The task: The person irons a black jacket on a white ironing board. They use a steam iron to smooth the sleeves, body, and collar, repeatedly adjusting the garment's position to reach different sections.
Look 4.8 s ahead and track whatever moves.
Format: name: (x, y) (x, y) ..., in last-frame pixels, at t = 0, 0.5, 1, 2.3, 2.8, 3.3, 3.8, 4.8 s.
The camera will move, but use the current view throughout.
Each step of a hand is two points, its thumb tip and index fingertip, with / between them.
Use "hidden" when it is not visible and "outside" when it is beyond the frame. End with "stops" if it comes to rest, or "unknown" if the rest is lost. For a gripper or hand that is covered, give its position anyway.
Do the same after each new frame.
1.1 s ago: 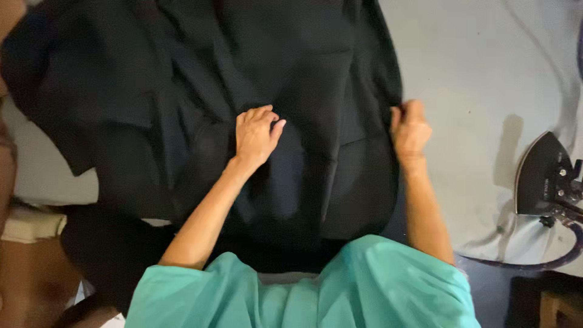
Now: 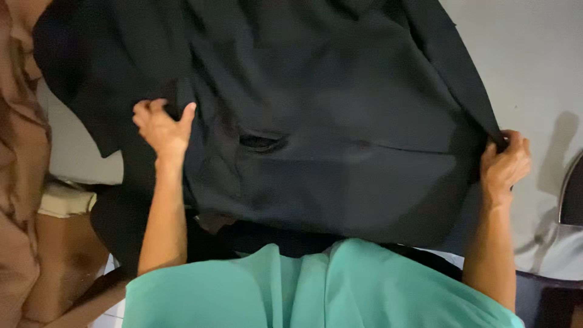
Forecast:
black jacket: (269, 123) (258, 127) (264, 122) (258, 129) stops
steam iron with wooden handle: (574, 193) (574, 193) (574, 193) outside (406, 225) (318, 200) (356, 188) (49, 146)
left hand: (187, 103)/(162, 98) (84, 202)/(82, 216) (268, 119)/(256, 87) (323, 201)/(329, 170) (313, 182)/(316, 157) (225, 146)/(200, 121) (173, 132)/(167, 118) (79, 138)/(58, 136)
right hand: (492, 144)/(501, 135) (506, 169)/(514, 172) (426, 113)/(428, 94) outside (436, 184)/(428, 170) (388, 151)/(378, 128) (420, 153)/(415, 127) (164, 121)/(150, 110)

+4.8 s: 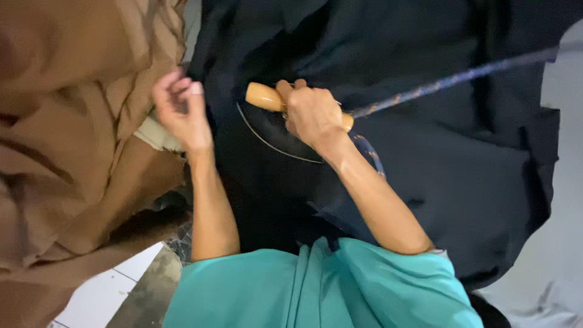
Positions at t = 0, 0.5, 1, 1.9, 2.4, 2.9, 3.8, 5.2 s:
black jacket: (373, 137) (373, 137) (373, 137) (347, 138) (373, 133) (373, 133) (373, 133) (333, 128)
steam iron with wooden handle: (287, 123) (456, 158) (552, 179) (334, 71) (303, 68) (465, 158) (550, 270) (581, 283)
left hand: (197, 85)/(176, 75) (269, 102)/(272, 96) (273, 41)/outside (43, 168)/(43, 175) (228, 88)/(215, 66) (255, 132)/(246, 93) (280, 169)/(285, 112) (348, 166)/(360, 133)
right hand: (293, 107)/(285, 92) (461, 149)/(466, 130) (543, 176)/(555, 161) (331, 66)/(330, 41) (288, 49)/(284, 38) (467, 150)/(479, 135) (559, 264)/(573, 267) (464, 207)/(472, 203)

